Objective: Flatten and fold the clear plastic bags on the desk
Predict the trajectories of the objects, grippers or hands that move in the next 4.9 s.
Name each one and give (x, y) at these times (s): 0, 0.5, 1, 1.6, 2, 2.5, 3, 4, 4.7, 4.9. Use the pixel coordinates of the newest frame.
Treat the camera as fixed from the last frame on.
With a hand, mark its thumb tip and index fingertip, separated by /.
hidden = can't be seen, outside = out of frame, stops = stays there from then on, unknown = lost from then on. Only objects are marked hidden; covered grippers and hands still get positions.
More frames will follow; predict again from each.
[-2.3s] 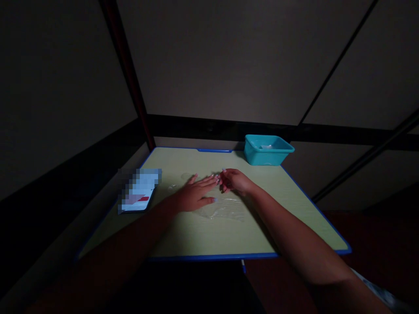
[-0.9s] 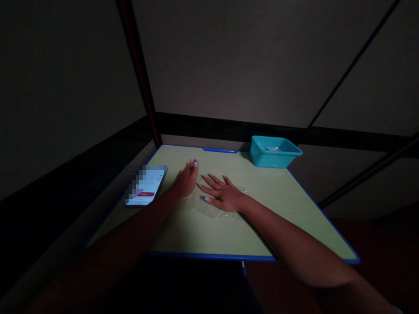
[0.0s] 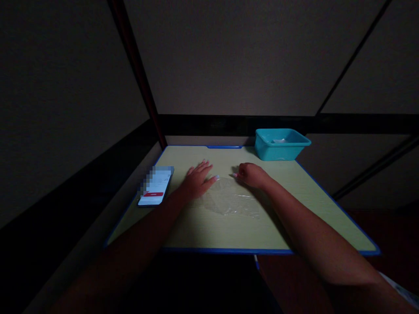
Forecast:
left hand: (216, 177)/(213, 166) (222, 196)/(225, 178) (223, 195)/(226, 177) (223, 189)/(227, 177) (224, 197)/(223, 181) (220, 198)/(226, 185) (217, 201)/(224, 185) (220, 198)/(225, 184) (218, 194)/(221, 178) unknown
right hand: (235, 175)/(241, 176) (234, 176)/(240, 178) (234, 180)/(239, 180) (224, 183)/(225, 168) (223, 182)/(225, 168) (230, 176)/(231, 163) (236, 176)/(236, 162) (248, 181)/(252, 159) (224, 193)/(223, 175) (227, 183)/(228, 168)

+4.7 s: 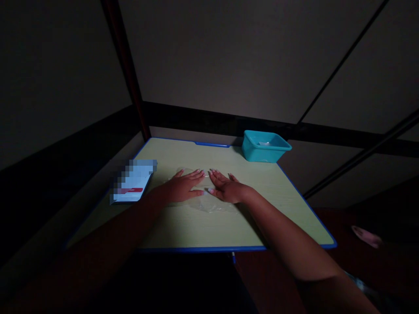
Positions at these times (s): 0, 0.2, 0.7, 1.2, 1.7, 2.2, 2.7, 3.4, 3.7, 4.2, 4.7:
right hand: (209, 191)/(209, 173) (213, 181)/(215, 166) (206, 191)/(209, 173) (218, 184)/(231, 170) (203, 195)/(201, 178) (203, 198)/(200, 181) (203, 207)/(196, 188) (203, 206)/(197, 187) (211, 190)/(208, 173) (227, 178)/(225, 165) (211, 193)/(211, 174)

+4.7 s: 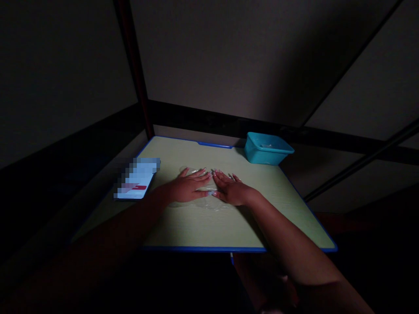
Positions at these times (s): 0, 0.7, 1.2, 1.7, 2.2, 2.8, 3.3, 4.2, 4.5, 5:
left hand: (208, 194)/(213, 178) (203, 198)/(209, 183) (206, 201)/(212, 183) (206, 188)/(208, 172) (204, 193)/(210, 181) (204, 198)/(210, 185) (207, 197)/(212, 181) (208, 199)/(211, 180) (205, 190)/(208, 173) (203, 195)/(209, 185)
right hand: (213, 193)/(213, 174) (217, 189)/(221, 171) (217, 188)/(219, 169) (218, 182)/(220, 165) (213, 187)/(213, 171) (221, 180)/(221, 167) (213, 184)/(213, 168) (213, 183)/(214, 168) (219, 179)/(220, 166) unknown

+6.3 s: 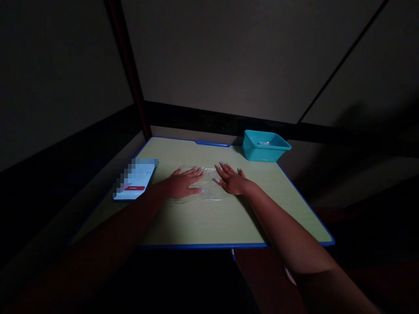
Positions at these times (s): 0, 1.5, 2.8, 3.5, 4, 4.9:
left hand: (201, 191)/(205, 174) (199, 179)/(204, 170) (203, 194)/(212, 189) (202, 187)/(213, 181) (197, 182)/(205, 176) (195, 185)/(195, 185)
right hand: (215, 180)/(216, 166) (216, 198)/(213, 198) (215, 192)/(213, 194) (222, 194)/(221, 189) (230, 185)/(230, 185) (234, 187)/(233, 186)

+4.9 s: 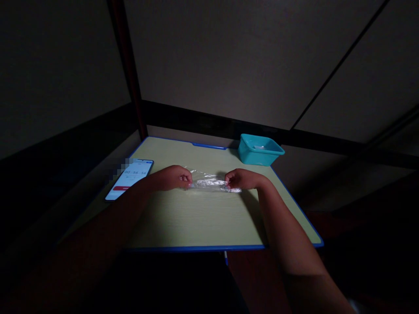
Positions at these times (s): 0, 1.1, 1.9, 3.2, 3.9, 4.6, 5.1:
left hand: (191, 186)/(190, 187) (191, 176)/(187, 179) (190, 168)/(192, 165) (189, 181)/(200, 167) (185, 181)/(192, 175) (203, 193)/(212, 183) (202, 198)/(210, 189)
right hand: (229, 189)/(228, 188) (212, 182)/(212, 183) (213, 175)/(214, 178) (214, 177)/(212, 176) (215, 177)/(212, 177) (214, 178)/(210, 178) (229, 172)/(231, 175)

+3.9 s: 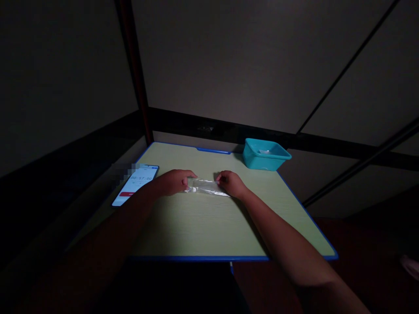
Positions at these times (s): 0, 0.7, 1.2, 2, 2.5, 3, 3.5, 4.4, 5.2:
clear plastic bag: (206, 187) (209, 188) (214, 189) (213, 187) (211, 188) (212, 187) stops
left hand: (189, 187)/(197, 181) (208, 199)/(217, 188) (207, 204)/(215, 195) (207, 207)/(215, 193) (206, 209)/(214, 195) (205, 207)/(214, 196) (205, 204)/(210, 194) stops
right hand: (220, 183)/(216, 182) (218, 183)/(215, 183) (234, 177)/(236, 181) (232, 180)/(233, 180) (212, 183)/(212, 169) (222, 191)/(223, 173) (210, 196)/(208, 180) (212, 188)/(214, 172) (220, 180)/(222, 166)

